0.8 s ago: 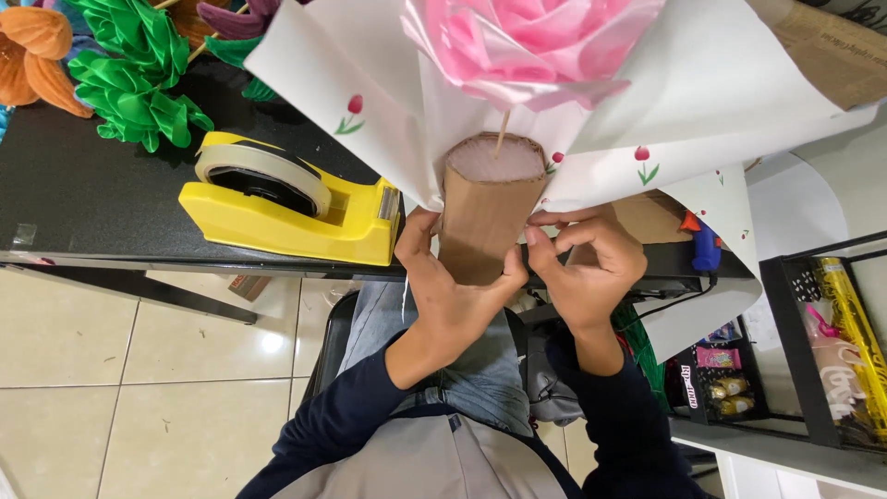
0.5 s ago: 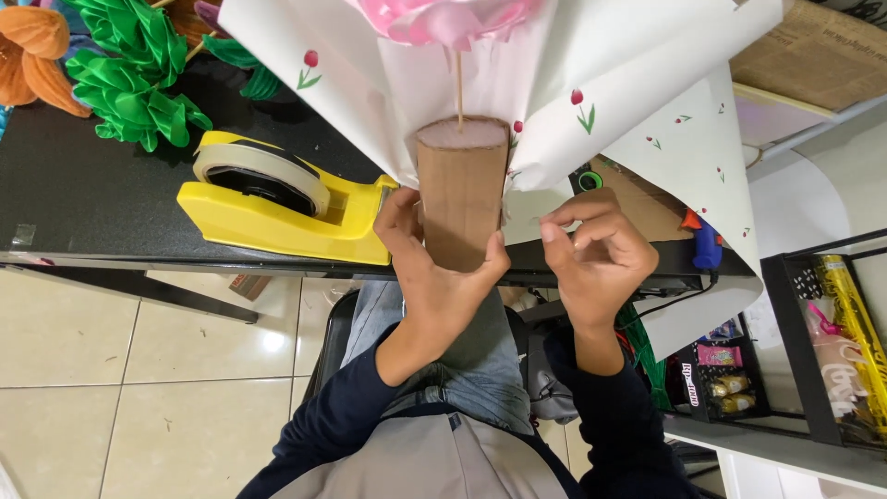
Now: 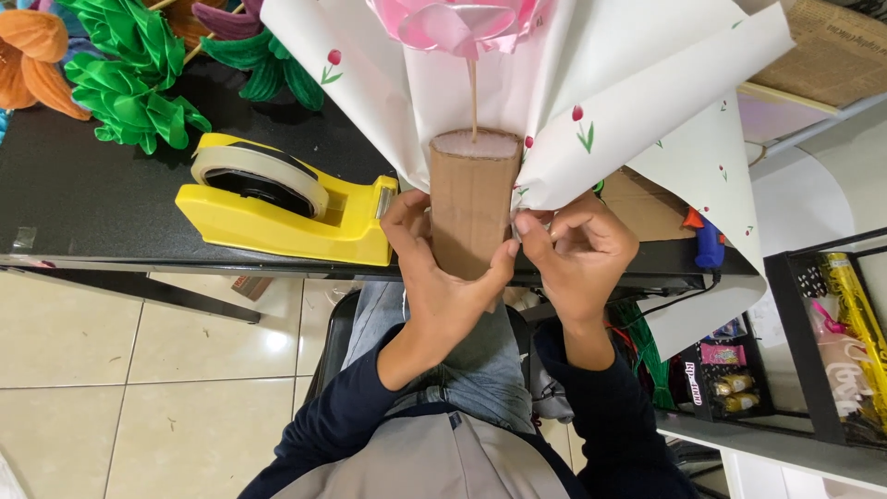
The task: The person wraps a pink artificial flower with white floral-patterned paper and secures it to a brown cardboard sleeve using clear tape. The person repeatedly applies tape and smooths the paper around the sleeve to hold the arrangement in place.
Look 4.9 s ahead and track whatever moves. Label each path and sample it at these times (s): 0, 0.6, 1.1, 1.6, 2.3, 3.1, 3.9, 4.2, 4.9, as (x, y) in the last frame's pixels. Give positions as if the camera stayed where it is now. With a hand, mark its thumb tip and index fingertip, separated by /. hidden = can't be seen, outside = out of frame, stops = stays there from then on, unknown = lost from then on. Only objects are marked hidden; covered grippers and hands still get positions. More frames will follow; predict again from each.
pink flower bouquet with white floral paper and cardboard sleeve: (475, 128) (484, 135) (481, 135) (480, 137) (477, 140) (499, 154) (523, 163) (533, 174) (519, 150)
left hand: (514, 246)/(419, 191) (503, 235)/(425, 187) (497, 232)/(425, 190) (501, 238)/(425, 195) (502, 238)/(415, 197) (484, 248)/(442, 204) (499, 266)/(478, 219) (506, 275)/(495, 225) (504, 256)/(456, 182)
right hand: (520, 215)/(553, 250) (534, 230)/(557, 255) (532, 227)/(558, 261) (525, 223)/(546, 254) (513, 231)/(533, 257) (527, 247)/(548, 247) (527, 267)/(543, 258) (529, 284)/(535, 250) (589, 211)/(589, 214)

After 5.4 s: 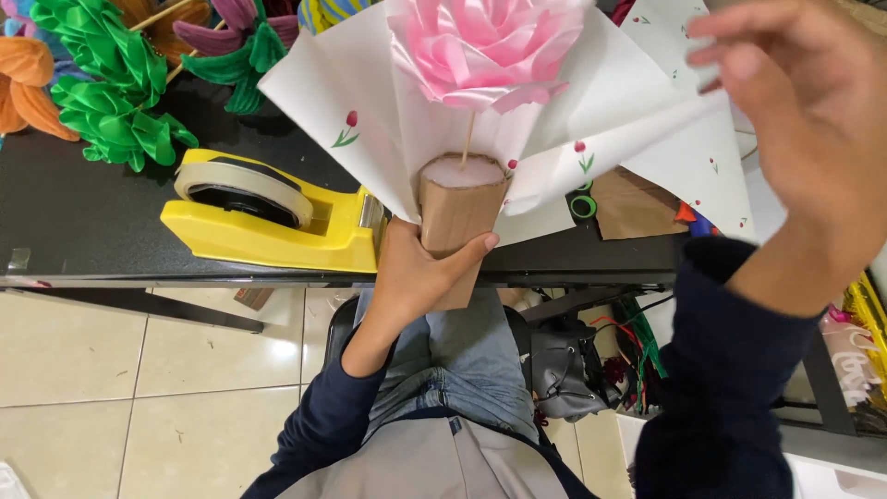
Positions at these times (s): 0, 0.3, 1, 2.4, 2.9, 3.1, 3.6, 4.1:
pink flower bouquet with white floral paper and cardboard sleeve: (468, 146) (465, 145) (457, 146) (499, 163) (433, 140) (431, 133) (465, 134) (485, 130)
left hand: (494, 239)/(460, 218) (493, 238)/(460, 221) (487, 239)/(452, 215) (493, 263)/(460, 238) (468, 236)/(454, 220) (472, 222)/(444, 188) (483, 214)/(479, 179) (493, 213)/(473, 165)
right hand: (733, 42)/(705, 31) (533, 195)/(545, 185) (527, 168)/(519, 184) (620, 106)/(640, 127) (720, 50)/(692, 60) (573, 200)/(547, 186) (492, 226)/(487, 196) (502, 207)/(499, 226)

